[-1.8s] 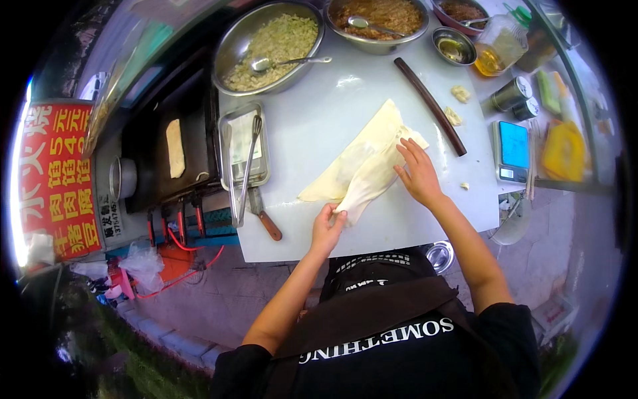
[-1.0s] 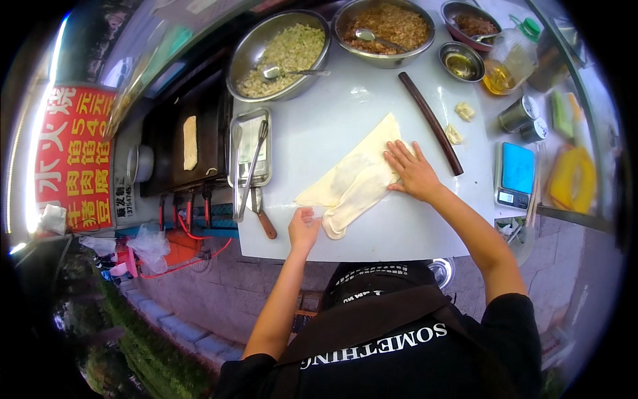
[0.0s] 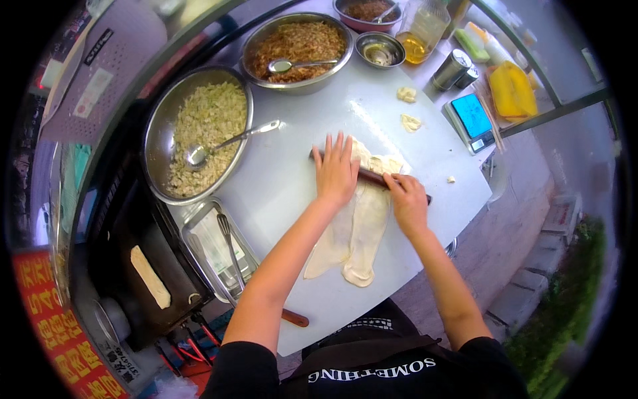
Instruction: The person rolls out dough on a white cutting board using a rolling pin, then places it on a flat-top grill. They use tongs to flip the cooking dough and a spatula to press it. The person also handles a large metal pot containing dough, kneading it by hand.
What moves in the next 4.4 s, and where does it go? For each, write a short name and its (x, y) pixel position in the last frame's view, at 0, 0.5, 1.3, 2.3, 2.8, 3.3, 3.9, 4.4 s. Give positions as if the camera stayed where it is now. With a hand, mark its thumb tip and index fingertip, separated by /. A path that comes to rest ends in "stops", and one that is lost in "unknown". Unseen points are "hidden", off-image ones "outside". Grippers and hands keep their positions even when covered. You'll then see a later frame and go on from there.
sheet of raw filled dough: (357, 219) (357, 219) (357, 219) (357, 201) (356, 219) (352, 228) (348, 219) (357, 226)
dark wooden rolling pin: (370, 177) (365, 188) (375, 148) (381, 105) stops
left hand: (355, 161)/(346, 138) (347, 201)/(340, 170) (364, 137)/(366, 110) (366, 124)/(359, 119) (353, 152)/(349, 148) (322, 285)/(326, 277) (285, 358)/(280, 353) (211, 346)/(208, 341)
right hand: (393, 196)/(391, 174) (368, 222)/(390, 191) (374, 164)/(392, 132) (394, 130)/(399, 128) (410, 166)/(412, 162) (373, 290)/(366, 275) (345, 283)/(321, 258) (246, 297)/(242, 266)

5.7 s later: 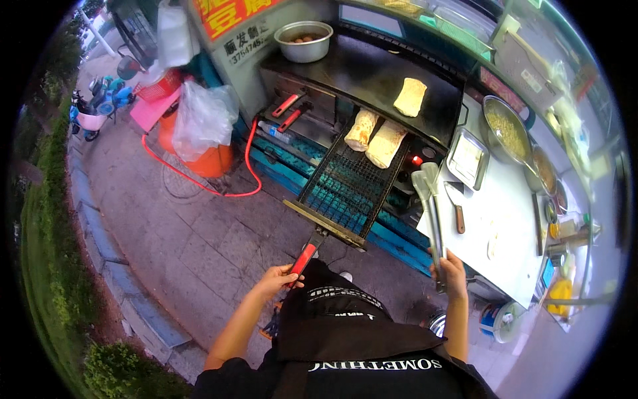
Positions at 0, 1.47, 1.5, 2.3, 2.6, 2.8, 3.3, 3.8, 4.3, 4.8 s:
metal tongs: (433, 224) (366, 210) (369, 214) (378, 181) (364, 166) (342, 167) (396, 111) (456, 242) (473, 191) (466, 174)
oven drawer rack with red handle: (349, 185) (346, 187) (347, 187) (349, 182) (350, 183) (349, 180) (351, 177) (363, 167) (375, 132) (376, 144)
browned baked flatbread: (361, 130) (350, 165) (352, 169) (351, 176) (342, 190) (332, 188) (339, 169) (339, 169) hidden hidden
left hand: (296, 275)/(301, 266) (307, 283)/(312, 274) (307, 283)/(312, 275) (312, 283)/(316, 278) (314, 281)/(317, 277) (315, 281)/(317, 277) (310, 275)/(315, 270) (317, 244)/(320, 240) (353, 165)/(355, 167) (359, 158)/(357, 157)
right hand: (441, 259)/(433, 251) (377, 233)/(377, 226) (381, 242)/(381, 233) (407, 198)/(408, 180) (383, 155)/(372, 152) (356, 153)/(355, 150) (422, 123)/(406, 93) (451, 280)/(449, 269) (461, 223)/(472, 215) (470, 202)/(486, 196)

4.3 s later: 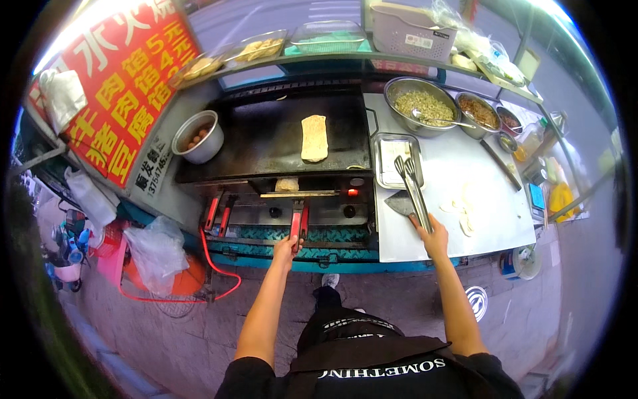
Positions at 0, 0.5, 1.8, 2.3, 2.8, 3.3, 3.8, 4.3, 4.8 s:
metal tongs: (415, 195) (402, 175) stops
pale rectangular flatbread: (314, 138) (314, 138) (329, 116) (334, 110) stops
wooden-handled metal spatula: (407, 210) (407, 210) (404, 227) stops
left hand: (295, 236)/(299, 235) (296, 227)/(295, 226) (339, 118)/(327, 109) (397, 150)/(397, 136) (442, 212)/(439, 202) (438, 221)/(438, 213) (459, 224)/(457, 222) (449, 215)/(447, 212) (440, 220)/(438, 211)
right hand: (419, 229)/(427, 214) (420, 202)/(432, 186) (411, 253)/(418, 238) (436, 261)/(448, 252) (502, 187)/(510, 179) (461, 242)/(466, 234) (464, 237)/(469, 228) (447, 239)/(456, 216) (493, 184)/(502, 175)

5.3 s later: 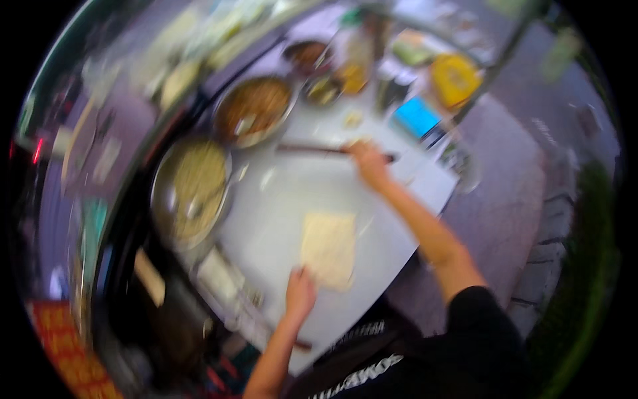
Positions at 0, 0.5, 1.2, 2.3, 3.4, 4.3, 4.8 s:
sheet of raw filled dough: (328, 249) (328, 249) (328, 249) (324, 249) (331, 261) (296, 262) (338, 237)
dark wooden rolling pin: (337, 151) (322, 276) (320, 255) (389, 173) stops
left hand: (309, 281)/(308, 270) (311, 255)/(303, 237) (313, 221)/(301, 200) (313, 218)/(306, 212) (316, 240)/(318, 231) (288, 285)/(282, 271) (364, 266)/(341, 255)
right hand: (356, 156)/(347, 149) (349, 281)/(339, 269) (340, 236)/(355, 208) (371, 201)/(373, 195) (340, 242)/(340, 225) (324, 257)/(313, 257) (370, 241)/(353, 215)

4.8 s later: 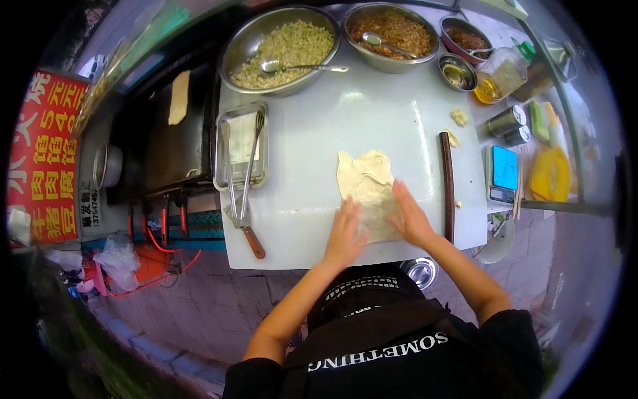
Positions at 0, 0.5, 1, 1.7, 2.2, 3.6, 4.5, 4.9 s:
sheet of raw filled dough: (367, 190) (374, 202) (372, 196) (372, 196) (372, 196) (372, 196) (372, 196) (370, 185)
dark wooden rolling pin: (448, 188) (448, 188) (448, 190) (376, 195) (370, 174) (360, 166) (355, 148) (345, 108)
left hand: (367, 231)/(359, 204) (342, 153)/(334, 138) (334, 147)/(322, 129) (354, 202)/(335, 180) (348, 170)/(327, 153) (346, 170)/(331, 149) (343, 159)/(337, 140) (334, 128)/(329, 115)
right hand: (389, 217)/(396, 185) (352, 153)/(359, 127) (450, 206)/(454, 188) (388, 203)/(397, 172) (380, 178)/(389, 147) (374, 185)/(381, 151) (367, 158)/(363, 136) (364, 112)/(355, 102)

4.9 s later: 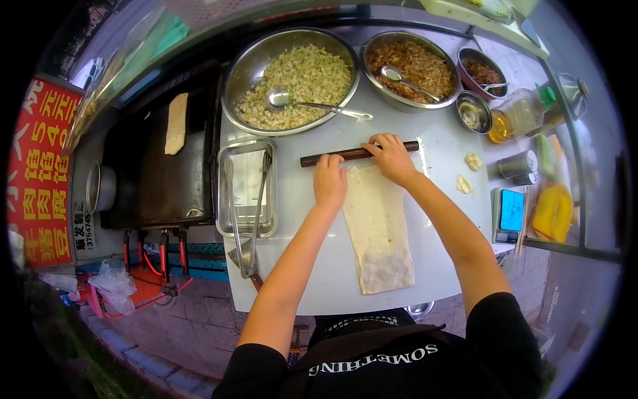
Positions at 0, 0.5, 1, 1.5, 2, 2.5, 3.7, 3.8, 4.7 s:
sheet of raw filled dough: (379, 229) (382, 229) (382, 242) (380, 264) (380, 261) (388, 271) (366, 281) (366, 275) (353, 258)
left hand: (345, 172)/(341, 158) (358, 179)/(350, 172) (363, 203)/(358, 198) (370, 291)/(368, 288) (367, 249)/(356, 234) (378, 268)/(368, 262) (359, 282)/(366, 264) (360, 274)/(364, 255) (383, 285)/(384, 278)
right hand: (377, 157)/(368, 145) (381, 174)/(387, 167) (401, 199)/(399, 193) (406, 278)/(403, 275) (393, 249)/(401, 229) (394, 264)/(397, 252) (392, 276)/(388, 262) (389, 267)/(385, 252) (387, 291)/(390, 287)

